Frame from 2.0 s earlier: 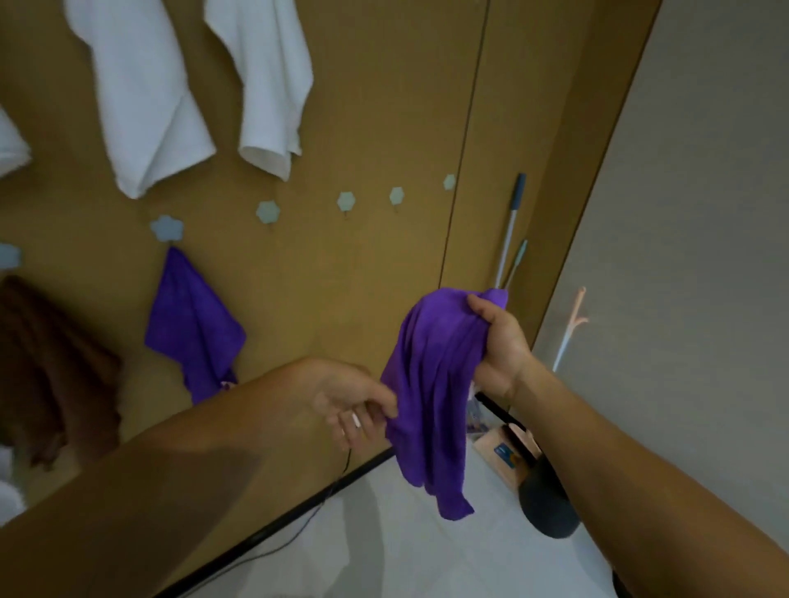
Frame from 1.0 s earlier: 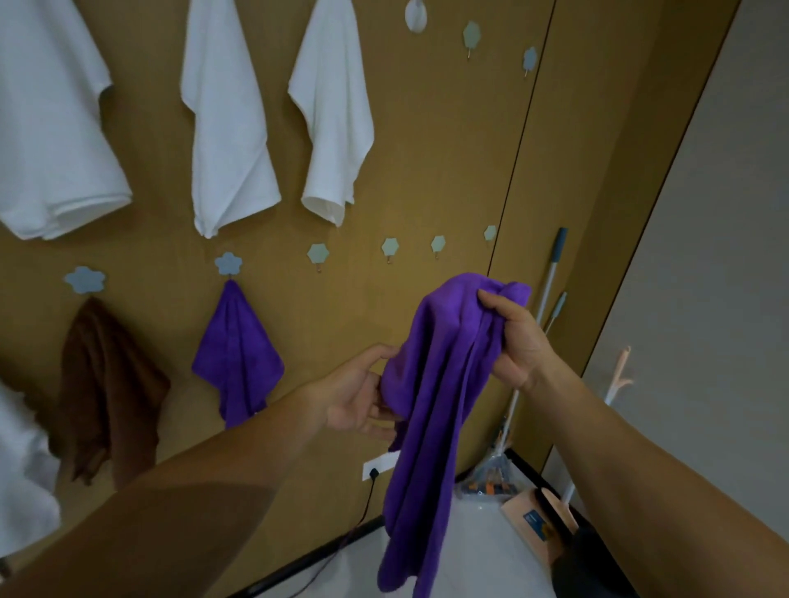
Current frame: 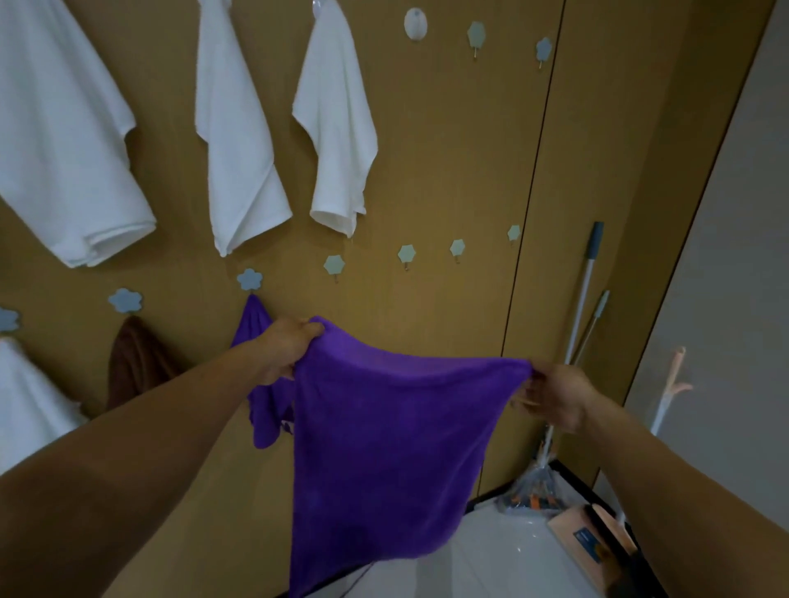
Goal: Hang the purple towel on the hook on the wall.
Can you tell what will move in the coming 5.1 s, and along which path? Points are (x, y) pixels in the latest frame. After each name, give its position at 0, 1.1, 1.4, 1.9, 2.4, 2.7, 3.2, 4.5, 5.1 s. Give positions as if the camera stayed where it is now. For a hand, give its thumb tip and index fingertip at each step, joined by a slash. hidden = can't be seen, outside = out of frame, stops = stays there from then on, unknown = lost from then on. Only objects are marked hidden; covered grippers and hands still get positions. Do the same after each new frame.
purple towel: (388, 450) (407, 449) (421, 446) (431, 445) (393, 397) (361, 351) (342, 340) (348, 334) (345, 347)
left hand: (322, 324)/(327, 336) (326, 358)/(323, 361) (332, 405)/(338, 388) (364, 378)/(345, 392) (321, 336)/(314, 357) (299, 302)/(299, 314) (307, 281)/(311, 287) (343, 306)/(340, 286) (326, 365)/(324, 357)
right hand: (528, 365)/(518, 372) (516, 358)/(518, 354) (493, 385)/(498, 371) (497, 361)/(518, 353) (447, 315)/(460, 310) (419, 295)/(418, 287) (364, 284)/(364, 286) (346, 307)/(339, 286) (357, 329)/(350, 322)

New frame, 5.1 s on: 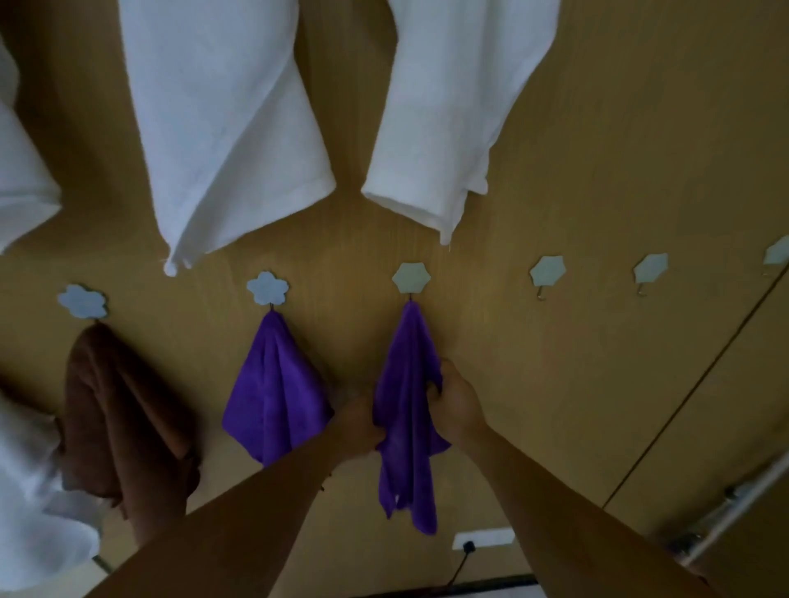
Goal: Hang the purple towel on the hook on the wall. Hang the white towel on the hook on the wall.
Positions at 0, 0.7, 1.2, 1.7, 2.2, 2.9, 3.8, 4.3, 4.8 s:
purple towel: (408, 413) (404, 396) stops
left hand: (375, 429)/(376, 409) (382, 550)/(369, 495) outside unknown
right hand: (433, 383)/(424, 366) (472, 528)/(500, 479) outside unknown

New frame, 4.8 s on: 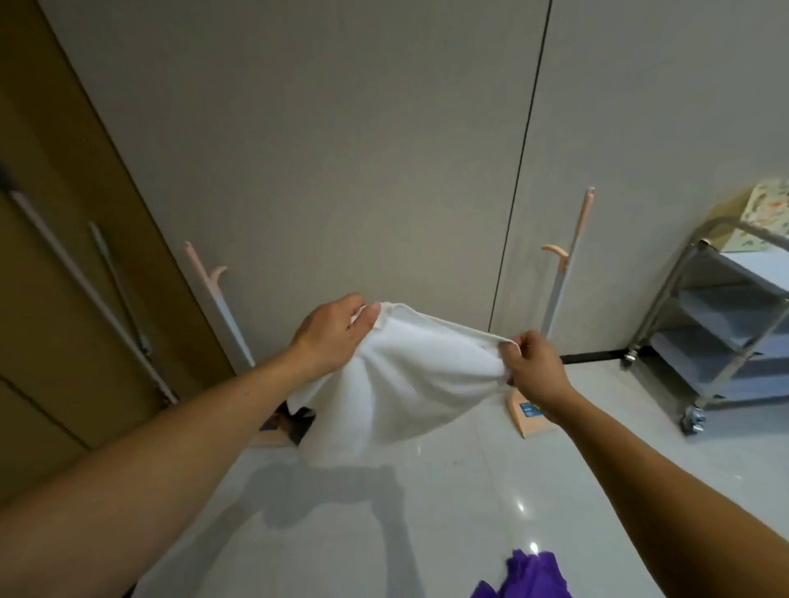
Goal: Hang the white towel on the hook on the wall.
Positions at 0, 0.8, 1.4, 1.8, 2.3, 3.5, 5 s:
white towel: (397, 380) (156, 448) (68, 445) outside outside (31, 494) outside
left hand: (376, 302)/(353, 325) (2, 443)/outside outside outside outside outside outside
right hand: (505, 343)/(508, 355) (260, 263)/(276, 290) (82, 209)/(76, 225) outside outside (56, 282)/(36, 287) (85, 259)/(108, 257)

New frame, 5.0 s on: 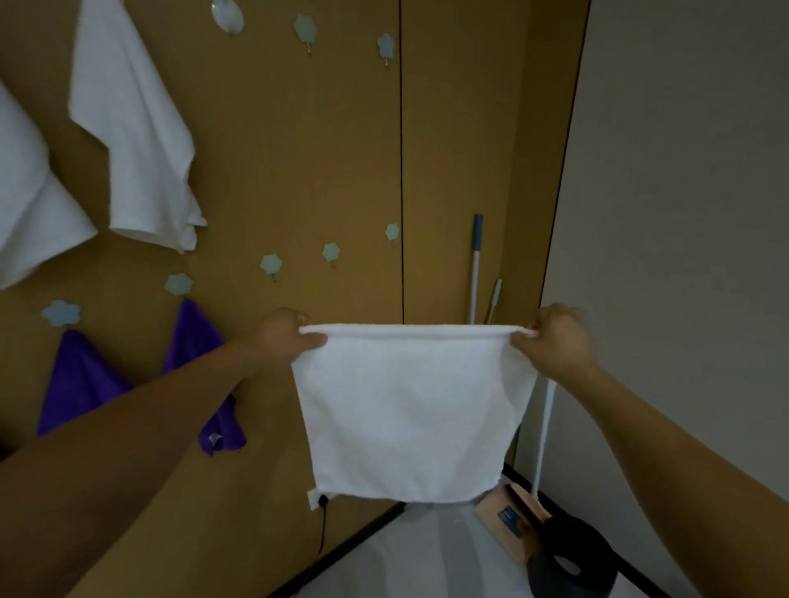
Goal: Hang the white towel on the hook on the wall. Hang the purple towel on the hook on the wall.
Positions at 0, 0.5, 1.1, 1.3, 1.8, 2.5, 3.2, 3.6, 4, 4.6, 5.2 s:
white towel: (413, 413) (348, 356) (310, 254) (294, 221) (251, 121) (246, 137) (241, 145) (250, 147) (259, 155) (269, 157) hidden
left hand: (328, 335)/(309, 345) (277, 245)/(281, 233) (269, 156)/(271, 169) (259, 117)/(259, 133) outside (215, 25)/outside (218, 50)/(215, 58) (221, 72)/(232, 93) (240, 128)/(224, 131) (301, 283)/(283, 266) (465, 413)/(467, 387)
right hand: (514, 333)/(531, 340) (387, 273)/(396, 266) (332, 162)/(336, 172) (318, 126)/(323, 137) outside (247, 25)/(242, 11) (239, 74)/(236, 73) (247, 91)/(247, 96) (268, 123)/(277, 120) (342, 242)/(354, 235) (509, 439)/(533, 438)

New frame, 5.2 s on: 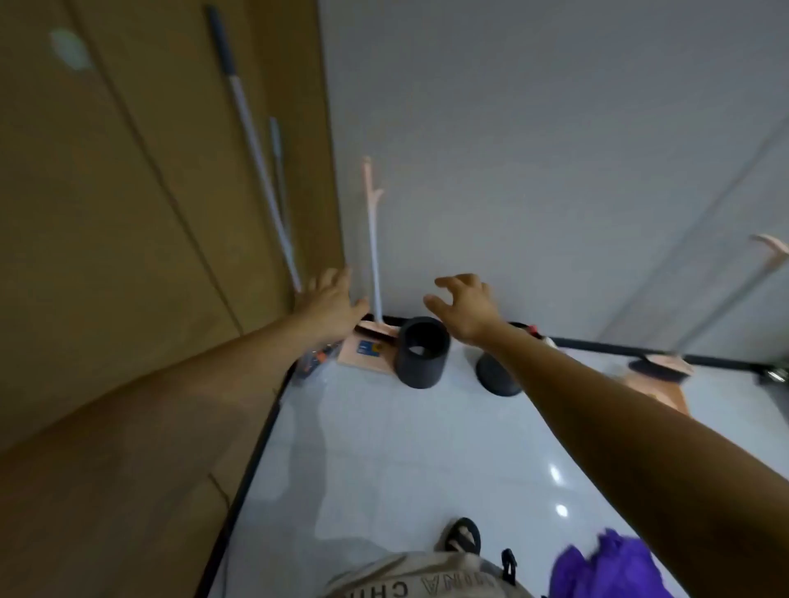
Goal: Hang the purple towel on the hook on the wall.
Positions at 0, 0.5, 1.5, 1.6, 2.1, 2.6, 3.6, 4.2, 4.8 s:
purple towel: (610, 572) (610, 572) outside outside (679, 589) (732, 531) (660, 331) (526, 344) (383, 324)
left hand: (366, 295)/(345, 265) (710, 469)/(699, 419) (580, 591)/(574, 577) (575, 590)/(570, 577) (621, 589)/(620, 565) (785, 548)/(778, 527) (735, 281)/(747, 275) (571, 316)/(579, 285) (387, 257)/(396, 266)
right hand: (428, 296)/(438, 281) (787, 533)/outside outside outside outside outside outside (679, 197)/(674, 201) (467, 134)/(441, 151)

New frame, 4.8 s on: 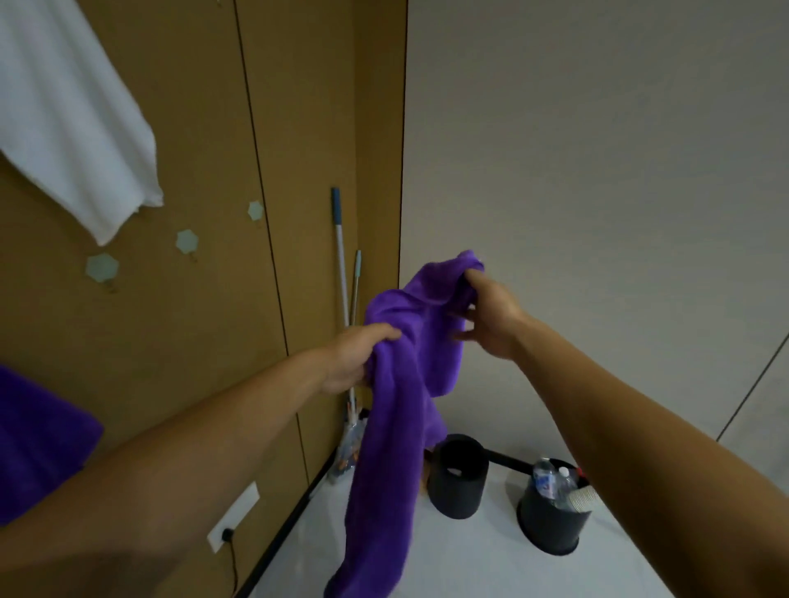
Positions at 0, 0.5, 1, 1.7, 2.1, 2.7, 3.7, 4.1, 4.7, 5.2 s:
purple towel: (401, 395) (399, 403) (395, 351) (401, 374) (381, 362) (366, 391) (247, 402) (188, 410) (154, 330) (154, 361)
left hand: (401, 337)/(408, 346) (393, 288)/(402, 295) (391, 272)/(401, 276) (306, 336)/(300, 348) (263, 305)/(271, 309) (228, 331)/(229, 331) (84, 364)/(62, 381) (24, 354)/(33, 337) (67, 276)/(69, 288) (95, 331)/(92, 349)
right hand: (456, 274)/(443, 282) (419, 381)/(403, 400) (412, 353)/(411, 378) (450, 290)/(448, 294) (457, 277)/(461, 270) (437, 295)/(435, 277) (316, 285)/(323, 283) (204, 312)/(206, 312) (146, 255)/(160, 265) (139, 300)/(154, 308)

